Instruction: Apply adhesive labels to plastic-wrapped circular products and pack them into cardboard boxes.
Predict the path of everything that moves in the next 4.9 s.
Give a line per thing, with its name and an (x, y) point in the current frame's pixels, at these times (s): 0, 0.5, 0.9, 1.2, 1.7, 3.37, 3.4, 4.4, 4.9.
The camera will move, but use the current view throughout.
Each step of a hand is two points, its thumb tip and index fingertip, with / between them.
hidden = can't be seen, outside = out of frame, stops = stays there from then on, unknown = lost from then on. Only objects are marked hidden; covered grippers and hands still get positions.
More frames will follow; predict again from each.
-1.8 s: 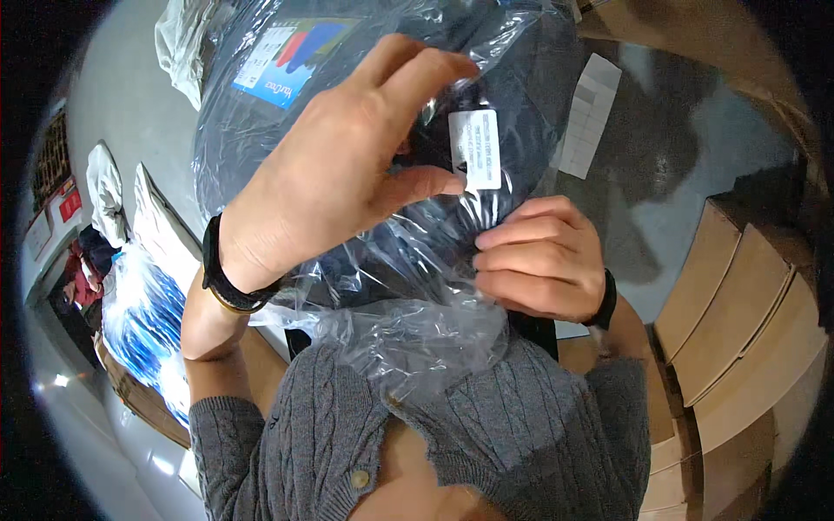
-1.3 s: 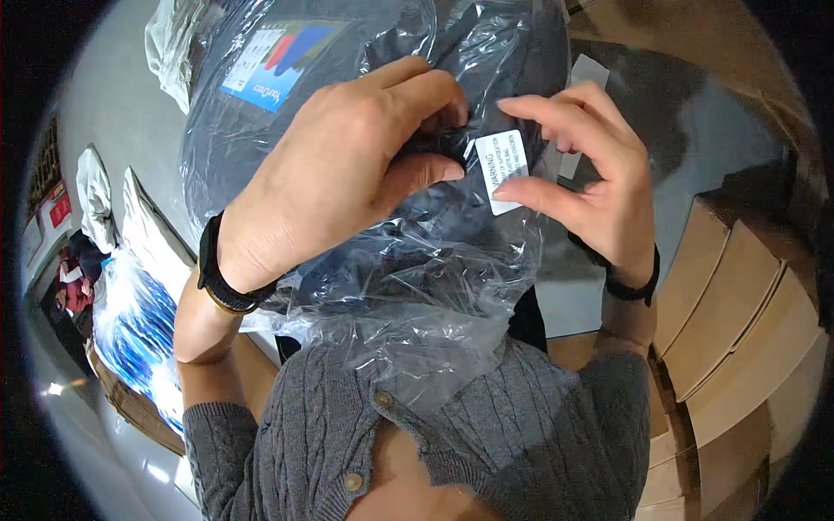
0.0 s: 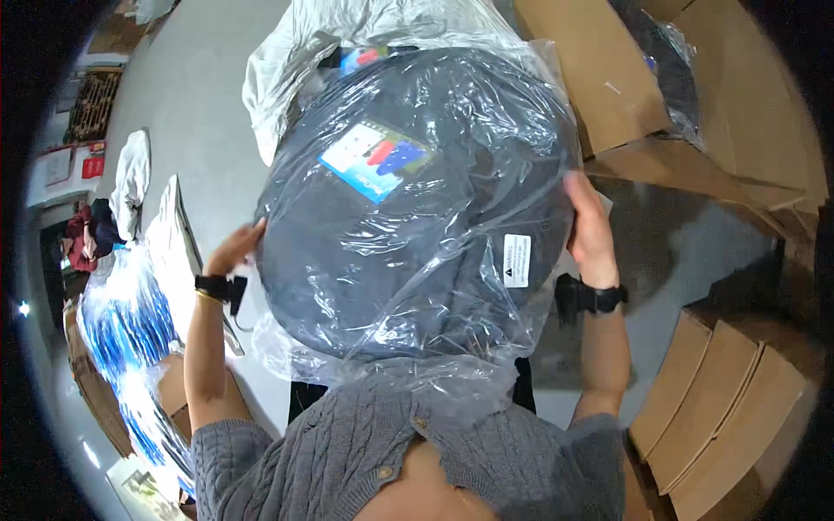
black round product in clear plastic bag: (417, 206) (407, 191) (400, 243) (407, 224) (423, 223) (447, 240) (445, 238) (482, 254) outside
left hand: (265, 224)/(261, 215) (263, 237)/(294, 230) (237, 316)/(252, 298) (245, 309)/(238, 274) (300, 334)/(276, 253) (525, 293)/(541, 243) (525, 284)/(539, 235) (246, 251)/(263, 235) (397, 198)/(442, 159)
right hand: (583, 176)/(561, 160) (621, 152)/(564, 153) (553, 341)/(523, 313) (499, 408)/(485, 394) (578, 275)/(570, 273) (533, 295)/(527, 292) (532, 296)/(527, 293) (529, 228)/(511, 218) unknown

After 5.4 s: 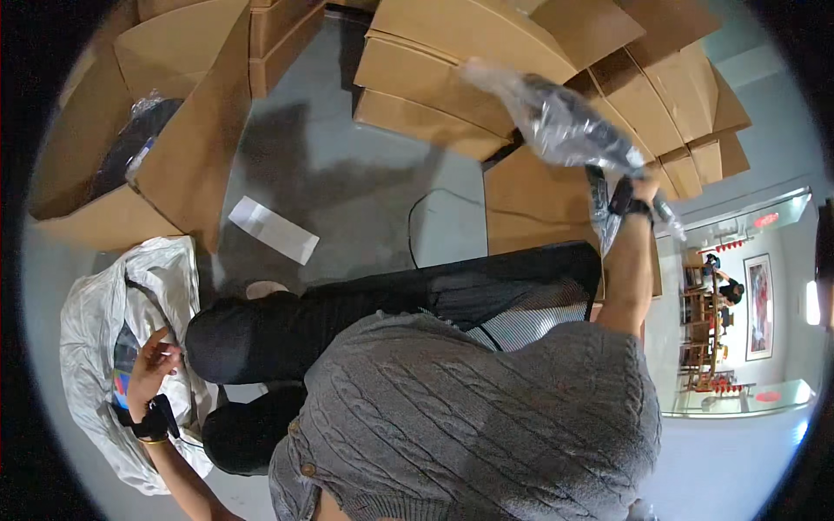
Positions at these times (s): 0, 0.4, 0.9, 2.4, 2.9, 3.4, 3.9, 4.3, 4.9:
black round product in clear plastic bag: (573, 130) (588, 166) (569, 175) hidden hidden hidden hidden hidden hidden
black round product in clear plastic bag: (126, 365) (126, 365) (126, 365) (126, 365) (126, 365) (129, 369) (124, 400) (119, 414) hidden
large white woven sack: (130, 362) (130, 362) (130, 362) (127, 387) (133, 377) outside stops
left hand: (174, 351)/(168, 324) (172, 339)/(170, 315) (177, 333)/(175, 313) (200, 409)/(212, 407) (191, 425)/(209, 420) (163, 436)/(173, 427) (150, 455)/(160, 430) (230, 463)/(235, 430) (169, 504)/(154, 484)
right hand: (637, 177)/(646, 171) (639, 215)/(646, 218) (622, 222)/(626, 228) (199, 349)/(196, 338) (199, 355)/(197, 353) (176, 337)/(176, 337) (115, 283)/(120, 293) (118, 378)/(114, 377) (163, 139)/(139, 118)

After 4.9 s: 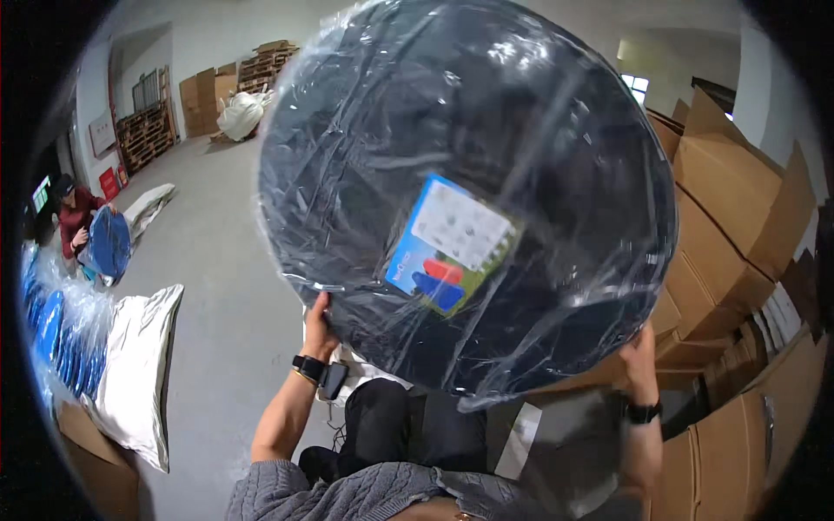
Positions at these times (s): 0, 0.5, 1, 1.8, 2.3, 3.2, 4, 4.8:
black round product in clear plastic bag: (467, 198) (469, 230) (469, 268) (466, 325) (418, 364) (452, 276) (478, 275) (480, 165)
left hand: (328, 293)/(342, 287) (274, 245)/(276, 219) (356, 105)/(362, 84) (284, 346)/(295, 340) (293, 332)/(297, 334) (436, 215)/(439, 184) (375, 294)/(380, 297) (282, 101)/(306, 86)
right hand: (621, 336)/(623, 308) (632, 291)/(636, 259) (609, 180)/(597, 133) (584, 346)/(577, 331) (523, 370)/(517, 366) (527, 286)/(532, 268) (570, 316)/(577, 310) (542, 291)/(519, 278)

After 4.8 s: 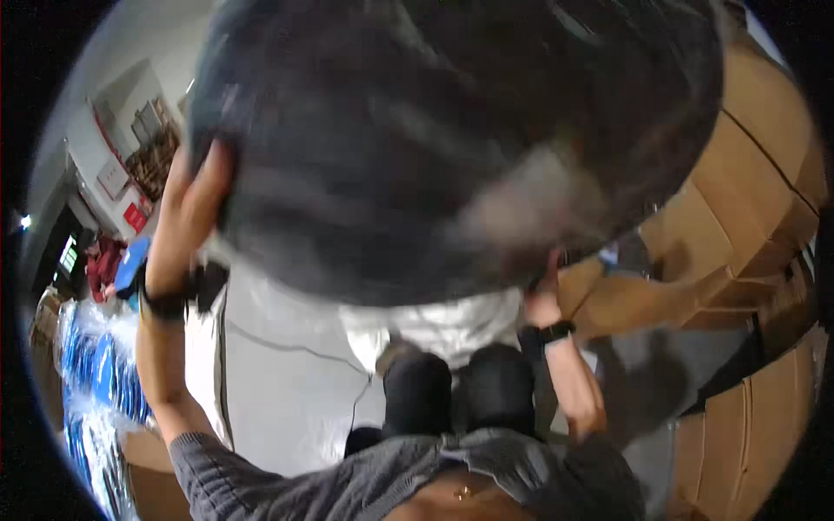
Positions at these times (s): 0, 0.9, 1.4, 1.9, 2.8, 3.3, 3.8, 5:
black round product in clear plastic bag: (450, 130) (450, 242) (456, 252) (465, 362) (454, 161) (460, 192) (440, 307) (372, 191)
left hand: (206, 148)/(230, 119) (354, 231)/(372, 231) (280, 285)/(289, 264) (353, 335)/(362, 355) (280, 291)/(286, 264) (257, 260)/(281, 245) (308, 305)/(323, 304) (223, 127)/(233, 122)
right hand: (563, 246)/(539, 233) (569, 205)/(554, 197) (628, 236)/(613, 219) (573, 331)/(568, 332) (654, 274)/(656, 260) (653, 262)/(638, 251) (588, 199)/(568, 199) (548, 251)/(519, 248)

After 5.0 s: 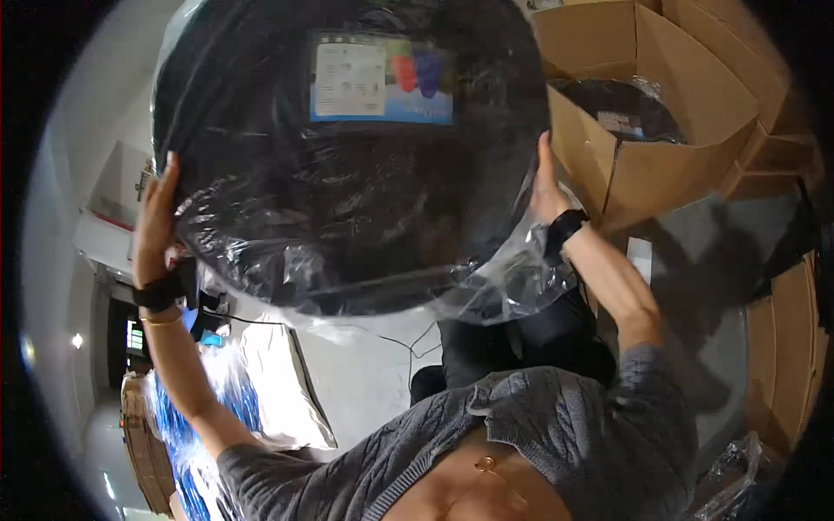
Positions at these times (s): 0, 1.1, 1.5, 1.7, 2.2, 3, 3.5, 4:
black round product in clear plastic bag: (354, 143) (488, 281) (506, 287) (491, 288) (495, 281) (503, 281) stops
white sheet of warning labels: (639, 263) (639, 263) (639, 263) (639, 263) (636, 283) (644, 201) (571, 232) (548, 249)
left hand: (175, 169)/(186, 159) (351, 286)/(360, 282) (463, 356)/(473, 309) (456, 384)/(472, 374) (439, 366)/(447, 358) (506, 273)/(515, 252) (551, 219)/(572, 216) (513, 232)/(532, 225)
right hand: (548, 134)/(521, 141) (582, 198)/(579, 207) (593, 298)/(589, 306) (630, 329)/(626, 335) (638, 283)/(656, 283) (667, 226)/(670, 218) (621, 290)/(634, 257) (581, 252)/(578, 215)

